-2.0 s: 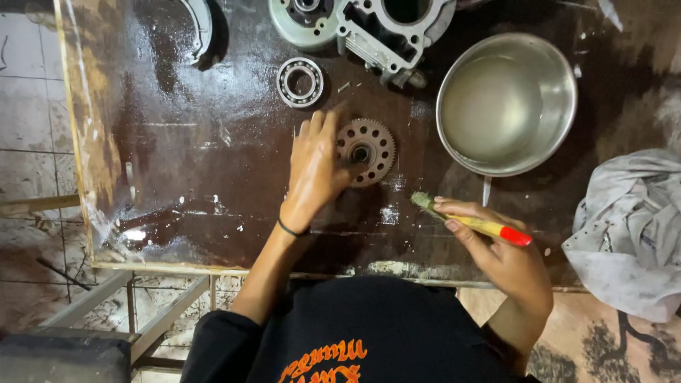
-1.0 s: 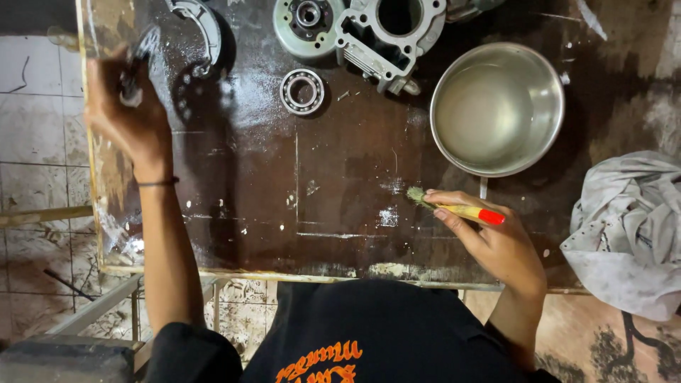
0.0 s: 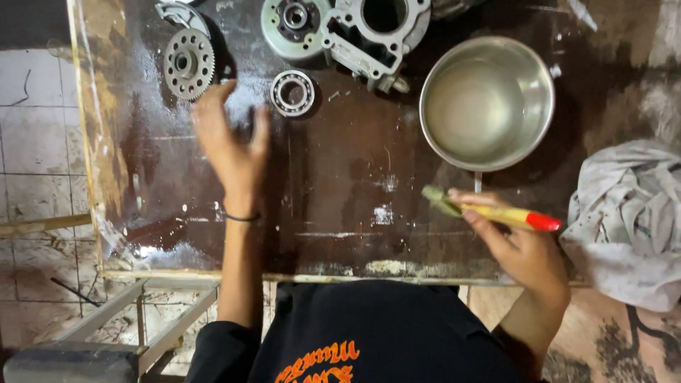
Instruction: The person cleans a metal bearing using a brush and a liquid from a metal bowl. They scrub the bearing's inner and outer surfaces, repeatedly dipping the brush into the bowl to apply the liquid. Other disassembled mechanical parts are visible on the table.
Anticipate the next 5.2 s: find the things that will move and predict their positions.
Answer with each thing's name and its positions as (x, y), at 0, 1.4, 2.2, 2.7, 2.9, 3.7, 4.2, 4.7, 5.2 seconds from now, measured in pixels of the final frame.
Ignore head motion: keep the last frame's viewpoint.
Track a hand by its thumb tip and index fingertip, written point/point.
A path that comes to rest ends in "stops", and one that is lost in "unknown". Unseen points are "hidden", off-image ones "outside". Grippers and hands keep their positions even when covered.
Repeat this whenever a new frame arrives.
steel ball bearing: (293, 93) (386, 171) (373, 161) (368, 160) (371, 157) (365, 153) (365, 153) (355, 168) (360, 167)
yellow brush with red tip: (492, 212) (532, 127) (418, 172) (412, 165) (397, 178) (396, 180) (342, 185) (369, 190) (342, 217)
left hand: (264, 106)/(233, 80) (377, 202)/(378, 140) (377, 193)/(376, 173) (372, 196)/(371, 168) (369, 191)/(361, 149) (351, 196)/(343, 142) (353, 194)/(325, 145) (360, 210)/(345, 149) (359, 185)/(347, 147)
right hand: (467, 219)/(455, 202) (506, 126)/(506, 115) (398, 170)/(400, 164) (394, 164)/(394, 158) (389, 175)/(391, 168) (383, 176)/(385, 164) (348, 178)/(347, 165) (358, 193)/(353, 181) (351, 205)/(339, 189)

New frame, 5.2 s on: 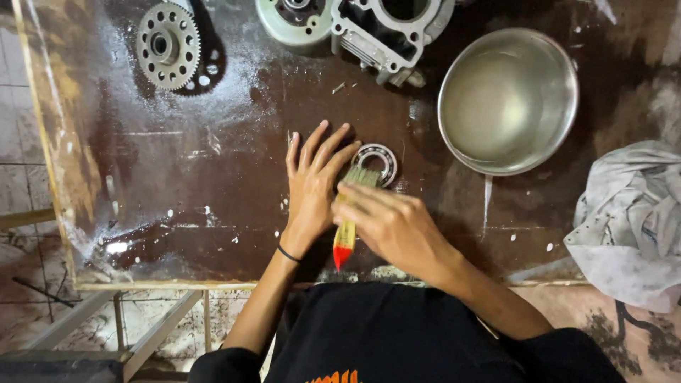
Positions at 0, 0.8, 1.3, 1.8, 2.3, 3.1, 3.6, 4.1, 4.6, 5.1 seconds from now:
steel ball bearing: (375, 166) (375, 164) (377, 163) (380, 177) (386, 167) (393, 170) (393, 173) (393, 169) (387, 171) (392, 165)
yellow brush with red tip: (349, 216) (379, 179) (343, 228) (377, 192) (369, 221) (382, 207) (387, 202) (360, 238) (379, 220) (400, 183)
left hand: (365, 180)/(352, 140) (372, 194)/(357, 142) (358, 180)/(358, 138) (371, 201)/(361, 147) (372, 205)/(361, 144) (368, 197)/(364, 144) (380, 204)/(364, 144) (367, 198)/(364, 143) (378, 199)/(360, 150) (380, 196)/(363, 146)
right hand: (358, 204)/(346, 186) (371, 188)/(358, 177) (352, 209)/(344, 200) (372, 201)/(361, 189) (375, 212)/(362, 195) (369, 216)/(362, 197) (390, 195)/(376, 167) (383, 208)/(367, 185) (391, 208)/(380, 179) (405, 180)/(389, 158)

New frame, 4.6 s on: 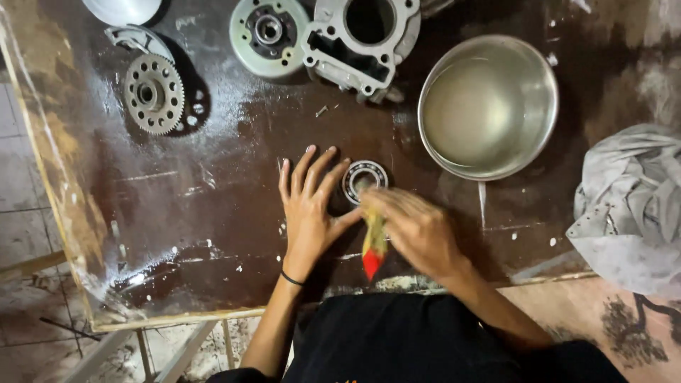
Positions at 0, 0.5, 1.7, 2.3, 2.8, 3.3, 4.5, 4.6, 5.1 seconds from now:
yellow brush with red tip: (372, 229) (389, 191) (374, 188) (364, 184) (356, 220) (343, 233) (348, 220) (344, 241) (347, 234)
left hand: (371, 208)/(348, 163) (372, 205)/(350, 159) (367, 201)/(353, 156) (364, 199)/(351, 159) (352, 200)/(353, 157) (372, 202)/(350, 156) (374, 204)/(349, 159) (363, 199)/(350, 155) (375, 205)/(347, 159)
right hand: (385, 216)/(369, 189) (394, 187)/(375, 167) (376, 183)/(360, 168) (376, 191)/(360, 171) (366, 203)/(349, 182) (368, 196)/(346, 180) (368, 186)/(348, 177) (362, 202)/(341, 198) (368, 197)/(343, 188)

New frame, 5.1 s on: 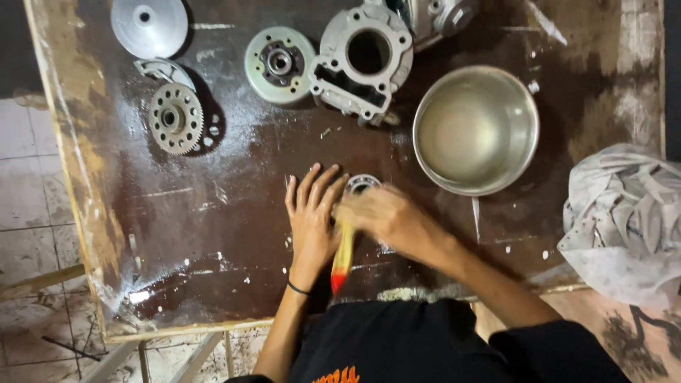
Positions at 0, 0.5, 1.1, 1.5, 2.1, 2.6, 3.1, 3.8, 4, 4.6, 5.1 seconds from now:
yellow brush with red tip: (345, 245) (363, 201) (392, 207) (373, 243) (374, 240) (374, 218) (355, 254) (368, 202) (349, 241) (352, 249) (384, 222)
right hand: (363, 210)/(340, 202) (373, 204)/(354, 188) (397, 208)/(379, 192) (384, 226)/(364, 210) (385, 221)/(367, 202) (384, 209)/(366, 191) (372, 226)/(346, 219) (367, 203)/(353, 180) (362, 214)/(339, 198) (371, 219)/(348, 209) (385, 220)/(368, 200)

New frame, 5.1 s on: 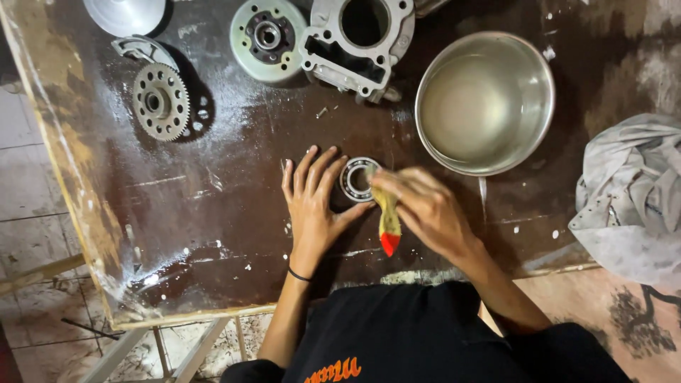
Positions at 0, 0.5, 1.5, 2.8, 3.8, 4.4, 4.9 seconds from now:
yellow brush with red tip: (386, 211) (387, 203) (383, 212) (365, 210) (518, 164) (519, 203) (365, 204)
right hand: (387, 208)/(369, 187) (386, 205)/(369, 181) (386, 198)/(365, 181) (373, 196)/(352, 182) (463, 152)/(463, 136) (435, 187)/(437, 168) (378, 192)/(359, 172)

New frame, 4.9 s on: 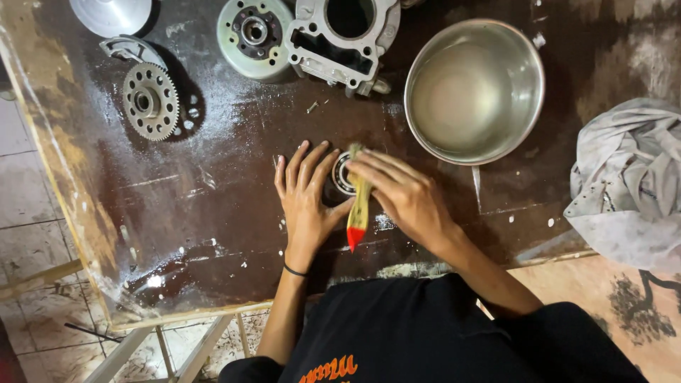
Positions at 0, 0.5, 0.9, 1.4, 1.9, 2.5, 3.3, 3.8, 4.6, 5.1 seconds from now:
yellow brush with red tip: (359, 198) (363, 222) (380, 195) (365, 226) (344, 204) (333, 207) (348, 218) (343, 225) (338, 201) (387, 185)
left hand: (360, 198)/(337, 153) (353, 197)/(335, 150) (361, 195)/(331, 150) (356, 203)/(333, 152) (356, 191)/(332, 152) (359, 191)/(326, 157) (351, 191)/(326, 157) (351, 189)/(325, 156) (356, 192)/(322, 157) (252, 224)/(209, 200)
right hand: (372, 185)/(351, 166) (369, 213)/(344, 199) (379, 186)/(365, 161) (376, 208)/(350, 196) (360, 187)/(340, 167) (347, 197)/(325, 165) (363, 196)/(335, 191) (360, 211)/(336, 200) (354, 184)/(328, 168) (367, 192)/(358, 171)

